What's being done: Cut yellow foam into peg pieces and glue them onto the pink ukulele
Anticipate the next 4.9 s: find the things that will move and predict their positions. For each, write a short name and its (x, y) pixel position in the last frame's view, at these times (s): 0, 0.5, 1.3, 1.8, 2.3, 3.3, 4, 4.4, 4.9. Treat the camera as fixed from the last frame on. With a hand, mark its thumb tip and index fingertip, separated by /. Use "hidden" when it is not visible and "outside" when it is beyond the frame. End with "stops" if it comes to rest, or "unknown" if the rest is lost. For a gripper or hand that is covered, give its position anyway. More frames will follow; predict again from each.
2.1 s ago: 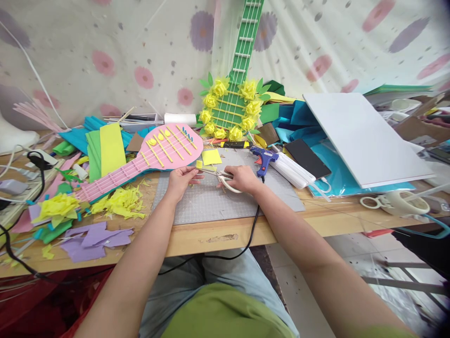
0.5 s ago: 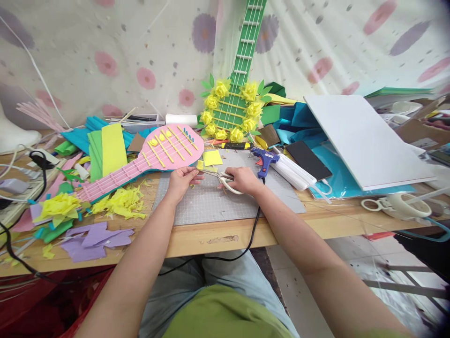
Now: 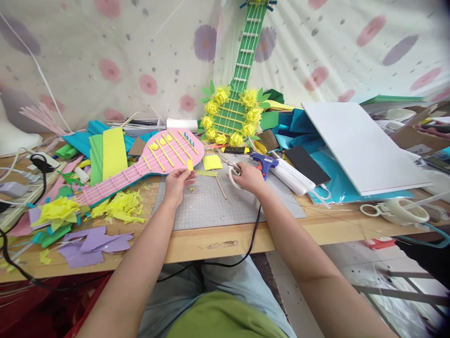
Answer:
blue hot glue gun: (265, 162) (265, 162) (265, 162) (265, 162) (264, 162) (227, 169) (222, 167) (236, 172) (234, 159)
small yellow foam piece: (190, 165) (191, 168) (199, 170) (190, 169) (190, 170) (195, 172) (201, 149) (207, 146) (216, 142)
left hand: (192, 171)/(190, 172) (193, 173)/(190, 174) (199, 170)/(199, 168) (192, 169)/(192, 170) (192, 169)/(192, 170) (196, 172)/(196, 174) (205, 152)/(204, 153) (251, 160)/(251, 163) (219, 145)/(218, 146)
right hand: (229, 175)/(236, 172) (231, 174)/(236, 163) (202, 166)/(208, 164) (234, 154)/(235, 155) (259, 168)/(272, 164) (223, 179)/(227, 182) (220, 175)/(224, 178) (222, 174)/(224, 174) (229, 167)/(229, 169)

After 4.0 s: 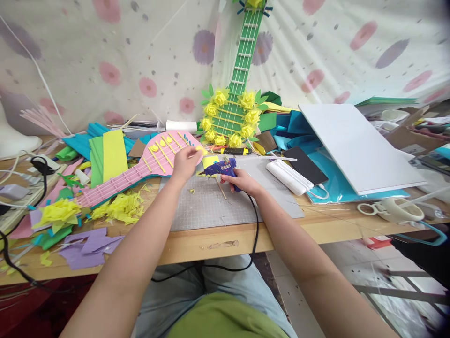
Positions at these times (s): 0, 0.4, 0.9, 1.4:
blue hot glue gun: (222, 168) (236, 173) (234, 160) hidden
small yellow foam piece: (202, 150) (208, 148) (217, 144) (198, 175)
left hand: (205, 153)/(204, 154) (251, 161)/(250, 164) (219, 146)/(218, 147) (200, 175)/(199, 177)
right hand: (221, 176)/(224, 179) (222, 175)/(224, 175) (229, 168)/(229, 170) unknown

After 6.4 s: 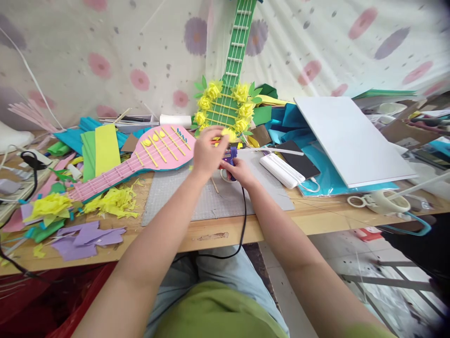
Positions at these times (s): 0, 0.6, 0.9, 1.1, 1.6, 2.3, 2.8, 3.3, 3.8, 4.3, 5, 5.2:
blue hot glue gun: (231, 155) (220, 163) (218, 165) (217, 165) (216, 164) (214, 163) (217, 165) (216, 165) (245, 152) (244, 153) stops
small yellow foam piece: (227, 134) (189, 169) (189, 169) (190, 169) (191, 171) (194, 171) (189, 169) (189, 169) (183, 167) (185, 167) (190, 170) (191, 173)
left hand: (225, 137)/(226, 138) (192, 170)/(191, 172) (191, 171)/(191, 173) (191, 170)/(192, 172) (193, 171)/(193, 173) (195, 172)/(195, 175) (190, 170)/(191, 172) (190, 170)/(191, 171) (185, 167)/(185, 169) (188, 167)/(188, 168) (192, 171)/(191, 174) (194, 175)/(191, 177)
right hand: (221, 159)/(221, 165) (215, 169)/(221, 175) (215, 171)/(220, 175) (214, 171)/(220, 175) (213, 170)/(219, 174) (211, 169)/(217, 172) (214, 171)/(220, 175) (213, 171)/(218, 173) (239, 156)/(245, 159) (243, 158)/(254, 160) (195, 170)/(196, 166) (195, 170)/(196, 166)

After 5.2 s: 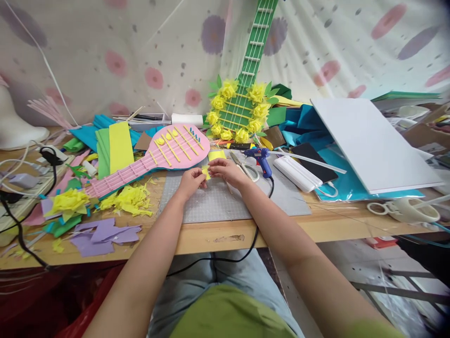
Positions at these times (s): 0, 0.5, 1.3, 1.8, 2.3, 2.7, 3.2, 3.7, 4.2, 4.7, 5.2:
right hand: (210, 170)/(210, 166) (209, 174)/(210, 169) (208, 176)/(209, 171) (209, 175)/(211, 167) (207, 174)/(212, 165) (209, 172)/(213, 165) (209, 171)/(214, 165) (209, 171)/(213, 166) (210, 167)/(216, 163) (210, 164)/(214, 162) (219, 156)/(220, 162)

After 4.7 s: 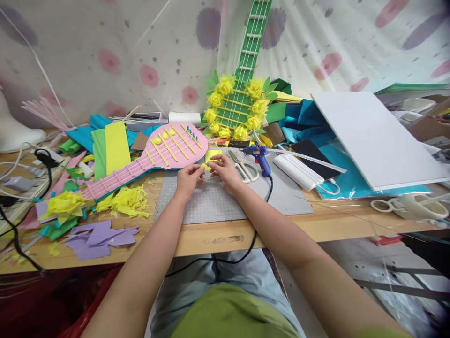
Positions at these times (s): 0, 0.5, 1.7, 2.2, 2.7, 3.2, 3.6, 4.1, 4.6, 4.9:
small yellow foam piece: (206, 167) (202, 165) (203, 166) (200, 165) (198, 165) (204, 166) (203, 167) (186, 167) (196, 166) (198, 166)
left hand: (207, 167)/(205, 168) (204, 165)/(203, 169) (203, 165)/(202, 166) (201, 164)/(200, 166) (197, 166)/(198, 167) (189, 161)/(191, 164) (204, 163)/(202, 165) (183, 158)/(181, 162) (195, 162)/(190, 161) (201, 165)/(195, 163)
right hand: (207, 163)/(212, 161) (217, 155)/(218, 160) (205, 163)/(216, 161) (215, 160)/(216, 158) (213, 160)/(212, 159) (207, 165)/(208, 168) (204, 166)/(206, 169) (220, 153)/(223, 162) (229, 158)/(231, 158) (252, 166)/(261, 173)

